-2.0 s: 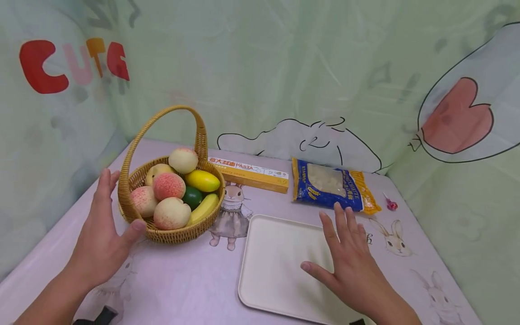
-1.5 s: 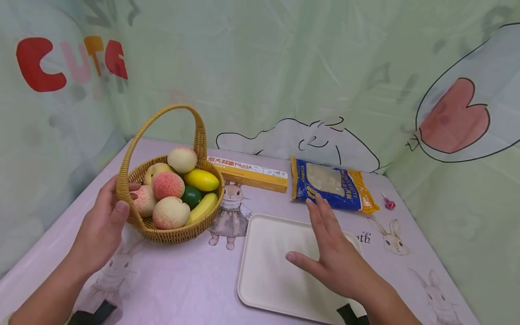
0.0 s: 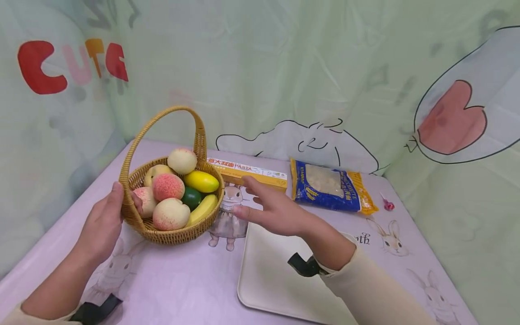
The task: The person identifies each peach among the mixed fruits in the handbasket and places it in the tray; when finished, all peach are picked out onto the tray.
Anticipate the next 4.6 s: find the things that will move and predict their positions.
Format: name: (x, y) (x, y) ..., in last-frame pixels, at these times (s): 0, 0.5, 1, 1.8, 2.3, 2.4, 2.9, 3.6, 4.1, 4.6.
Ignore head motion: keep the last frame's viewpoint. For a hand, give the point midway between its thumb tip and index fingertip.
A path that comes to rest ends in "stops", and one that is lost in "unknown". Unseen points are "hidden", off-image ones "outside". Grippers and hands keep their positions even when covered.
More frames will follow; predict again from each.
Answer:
pink peach: (168, 188) (168, 188) (168, 188) (168, 188) (165, 188) (165, 188) (164, 187) (170, 180) (183, 174) (199, 170)
right hand: (247, 191) (217, 185) (197, 183) (181, 176) (173, 184) (174, 186) (175, 187) (179, 179) (191, 175) (206, 170)

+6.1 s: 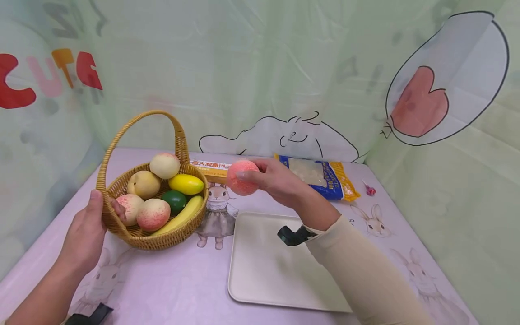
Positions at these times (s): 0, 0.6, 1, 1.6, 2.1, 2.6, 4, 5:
pink peach: (243, 178) (252, 197) (252, 208) (251, 219) (249, 221) stops
right hand: (248, 175) (258, 193) (259, 205) (257, 217) (254, 217) (256, 213) (255, 178) (207, 161)

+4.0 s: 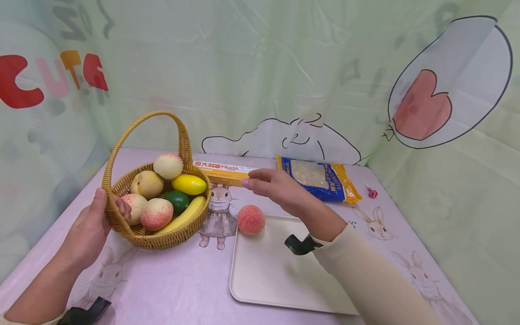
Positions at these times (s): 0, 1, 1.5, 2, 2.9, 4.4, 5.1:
pale cream peach: (168, 166) (168, 166) (168, 166) (165, 166) (165, 167) (170, 165) (188, 170)
right hand: (257, 179) (210, 161) (191, 160) (184, 164) (177, 162) (183, 163) (200, 166)

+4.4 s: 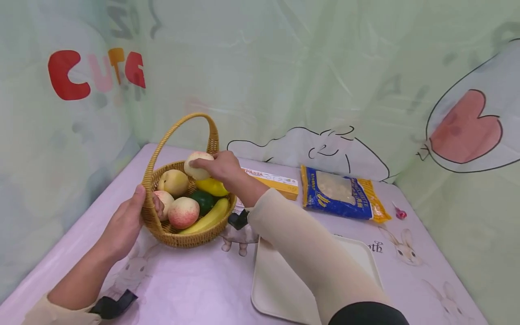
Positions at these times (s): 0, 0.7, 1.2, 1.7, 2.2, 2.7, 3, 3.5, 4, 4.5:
pale cream peach: (199, 166) (217, 173) (230, 178) (250, 186) (272, 196) (290, 203) (301, 209) (309, 223) (305, 232) (305, 233)
right hand: (211, 165) (228, 170) (241, 176) (259, 184) (282, 194) (303, 200) (314, 207) (321, 220) (316, 231) (315, 232)

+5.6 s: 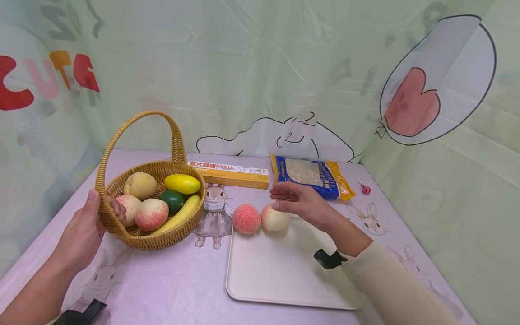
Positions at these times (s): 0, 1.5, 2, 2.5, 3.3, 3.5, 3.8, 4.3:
pink and cream peach: (152, 214) (152, 214) (152, 214) (152, 214) (152, 216) (153, 217) (151, 215) (160, 206)
right hand: (284, 197) (198, 187) (176, 199) (163, 198) (158, 211) (158, 212) (157, 209) (168, 200)

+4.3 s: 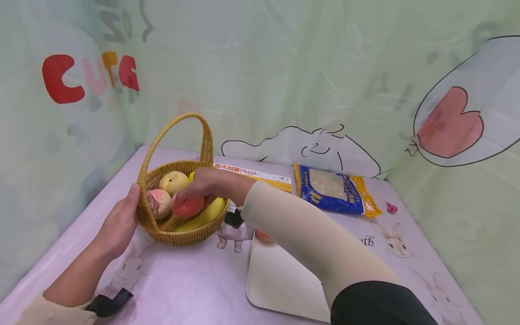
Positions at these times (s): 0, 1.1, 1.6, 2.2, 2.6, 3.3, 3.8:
pink and cream peach: (188, 205) (222, 194) (251, 194) (294, 199) (318, 209) (329, 231) (329, 235)
right hand: (196, 200) (232, 195) (263, 196) (303, 198) (328, 208) (338, 228) (338, 232)

